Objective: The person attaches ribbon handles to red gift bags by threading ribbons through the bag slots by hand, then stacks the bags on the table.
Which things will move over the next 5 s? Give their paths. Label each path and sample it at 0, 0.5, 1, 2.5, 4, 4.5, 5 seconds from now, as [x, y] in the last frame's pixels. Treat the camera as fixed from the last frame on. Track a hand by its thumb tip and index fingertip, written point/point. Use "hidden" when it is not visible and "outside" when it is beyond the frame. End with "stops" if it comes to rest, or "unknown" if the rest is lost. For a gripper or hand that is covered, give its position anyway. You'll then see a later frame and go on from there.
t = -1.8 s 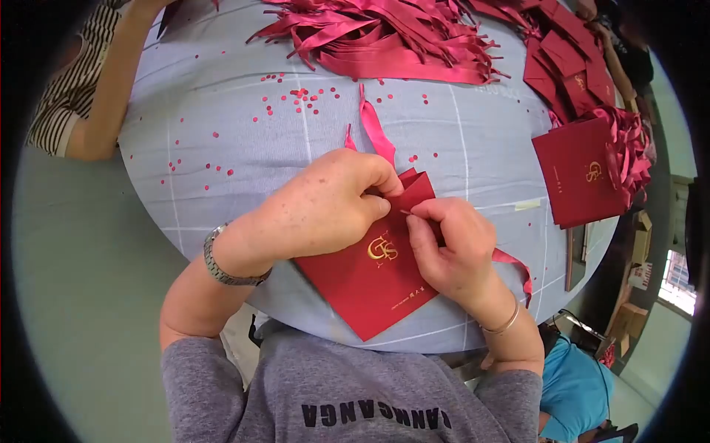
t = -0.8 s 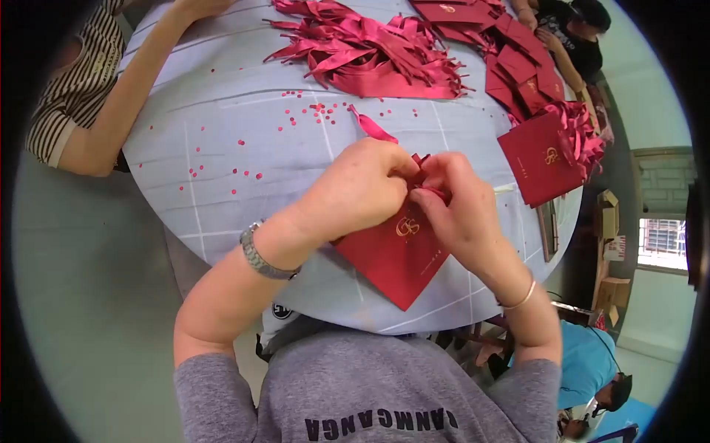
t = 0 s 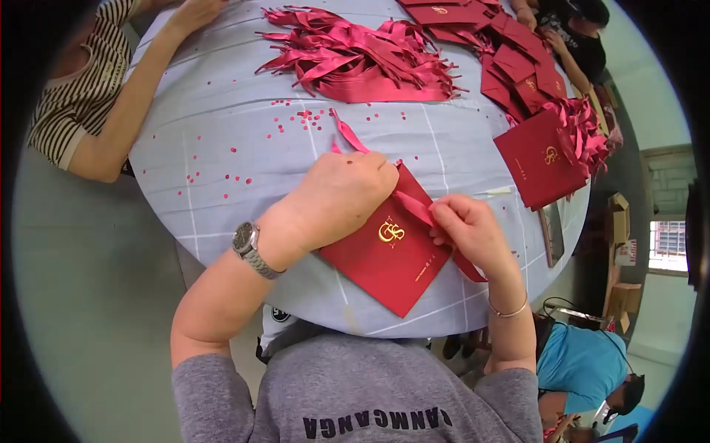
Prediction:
red gift bag with gold logo: [388, 244] [396, 257] [399, 245] [413, 265] [411, 273] [397, 273] [396, 276]
pink satin ribbon: [444, 235] [452, 250] [459, 248] [463, 249] [417, 256] [421, 232] [420, 237]
left hand: [370, 186]/[374, 185] [390, 193]/[396, 190] [389, 181]/[397, 179] [362, 234]/[356, 217] [370, 243]/[361, 231] [360, 244]/[363, 234] [359, 247]/[363, 238]
right hand: [434, 210]/[427, 217] [434, 240]/[430, 227] [433, 192]/[434, 184] [472, 282]/[476, 273] [423, 258]/[411, 247] [390, 257]/[394, 252] [390, 262]/[391, 255]

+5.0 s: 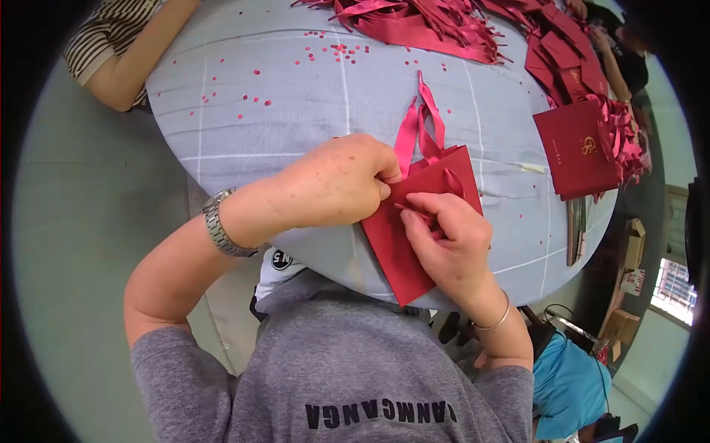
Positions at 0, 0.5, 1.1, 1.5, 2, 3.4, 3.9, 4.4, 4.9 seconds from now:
red gift bag with gold logo: [415, 229] [409, 231] [412, 235] [406, 230] [391, 236] [394, 232] [395, 235] [392, 236] [385, 236]
pink satin ribbon: [449, 188] [438, 205] [450, 176] [445, 174] hidden [445, 182] [439, 182] [442, 182] [432, 180]
left hand: [379, 188]/[385, 181] [379, 190]/[386, 182] [381, 176]/[386, 175] [371, 182]/[389, 171] [367, 185]/[392, 168] [366, 191]/[377, 183] [367, 188]/[377, 181] [360, 184]/[376, 184] [361, 182]/[374, 180]
right hand: [411, 211]/[414, 203] [406, 199]/[411, 197] [412, 201]/[414, 195] [404, 195]/[408, 192] [407, 196]/[413, 195] [398, 202]/[397, 200] [410, 201]/[413, 200] [397, 205]/[401, 202] [390, 199]/[392, 196]

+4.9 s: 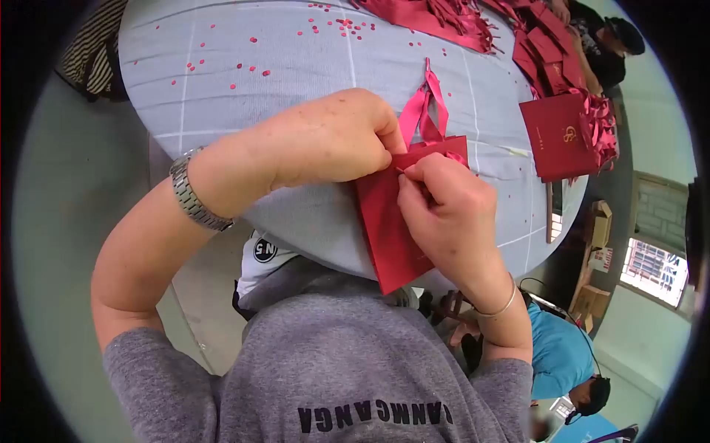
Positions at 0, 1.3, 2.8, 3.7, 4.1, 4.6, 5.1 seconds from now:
red gift bag with gold logo: [402, 216] [425, 218] [421, 196] [516, 196] [522, 215] [569, 143] [571, 137]
pink satin ribbon: [453, 159] [475, 181] [411, 155] [523, 159] [527, 176] [586, 129] hidden
left hand: [378, 159]/[387, 158] [399, 178]/[407, 178] [293, 152]/[292, 131] [533, 173]/[534, 148] [531, 182]/[544, 155] [531, 104]/[537, 85] [470, 135]/[483, 123]
right hand: [408, 178]/[412, 175] [399, 207]/[428, 183] [472, 183]/[497, 148] [577, 210]/[601, 183] [552, 205]/[564, 192] [584, 155]/[596, 147] [558, 113]/[580, 93]

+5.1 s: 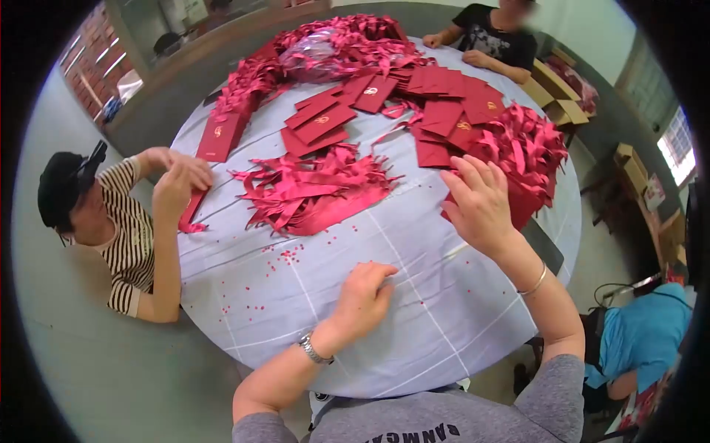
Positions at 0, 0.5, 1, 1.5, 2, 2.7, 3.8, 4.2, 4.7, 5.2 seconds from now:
small bunch of flat red bags: [442, 142] [448, 132] [448, 129] [447, 118] [381, 186] [401, 278] stops
large bunch of flat red bags: [442, 97] [442, 97] [442, 97] [442, 97] [442, 97] [442, 97] [442, 97] [443, 81] [443, 80] [345, 101]
left hand: [387, 286]/[391, 272] [387, 293]/[393, 280] [388, 293]/[392, 279] [387, 295]/[393, 281] [281, 246]/[271, 230] [370, 275]/[362, 254] stops
right hand: [449, 205]/[448, 173] [409, 147]/[427, 117] [423, 136]/[430, 110] [431, 119]/[431, 109] [414, 226]/[402, 214] [404, 197]/[390, 157] [452, 122]/[455, 98] [456, 112]/[461, 90] [455, 109]/[463, 103] [394, 117]/[386, 109]

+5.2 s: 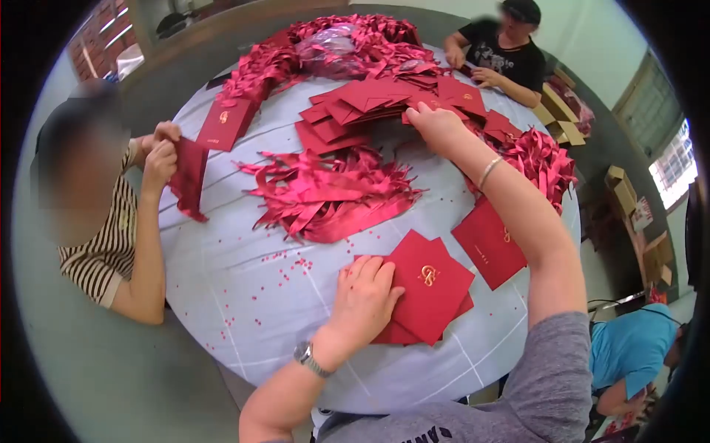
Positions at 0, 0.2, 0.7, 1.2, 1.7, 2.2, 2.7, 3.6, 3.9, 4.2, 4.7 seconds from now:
large bunch of flat red bags: [377, 102] [364, 115] [375, 221] [412, 220] [389, 206] stops
flat red gift bag with gold logo: hidden hidden [368, 219] [391, 258] [407, 261] [460, 221] [451, 226] [381, 327] [381, 336] stops
pink satin ribbon: hidden hidden hidden hidden hidden hidden hidden hidden hidden [287, 227] [406, 280]
left hand: [398, 293]/[392, 269] [394, 283]/[385, 261] [243, 231]/[274, 211] [364, 272]/[339, 241] [371, 299]/[363, 293] [378, 351]/[370, 318] [389, 291]/[381, 263] [372, 293]/[357, 277] [379, 298]/[365, 285] [374, 301]/[364, 289] [374, 309]/[372, 298]
right hand: [424, 126]/[417, 116] [437, 150]/[415, 130] [458, 237]/[434, 221] [436, 275]/[444, 245] [460, 281]/[452, 267] [493, 258]/[485, 248] [494, 263]/[486, 248] [428, 319]/[422, 305] [318, 247]/[301, 237] [294, 229]/[292, 225] [442, 255]/[434, 249]

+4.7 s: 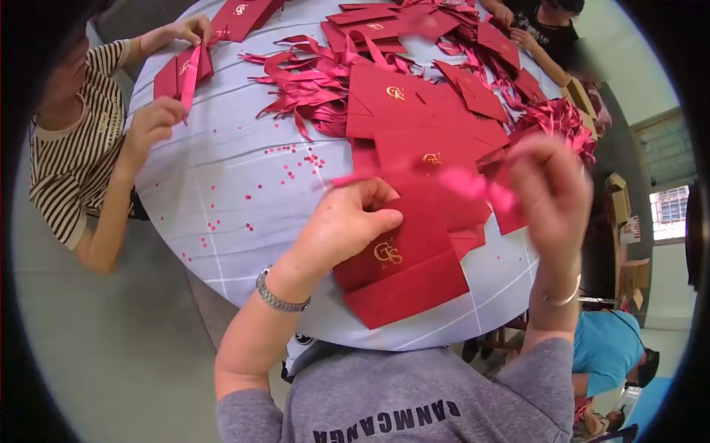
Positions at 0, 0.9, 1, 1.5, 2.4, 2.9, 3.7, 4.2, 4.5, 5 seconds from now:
pink satin ribbon: [466, 183] [450, 203] [452, 207] [455, 212] [456, 214] [454, 213] [435, 198] [420, 189] [418, 189] [422, 193]
left hand: [397, 222]/[395, 209] [386, 199]/[383, 190] [389, 199]/[387, 193] [381, 197]/[382, 189] [383, 197]/[384, 189] [379, 202]/[376, 194] [378, 217]/[384, 214] stops
right hand: [513, 163]/[507, 154] [427, 231]/[431, 222] [425, 230]/[426, 220] [418, 239]/[420, 231] [417, 242]/[417, 230] [417, 243]/[417, 233] [408, 222]/[409, 217] [404, 216]/[407, 211] [405, 215]/[407, 212] [410, 220]/[412, 218]

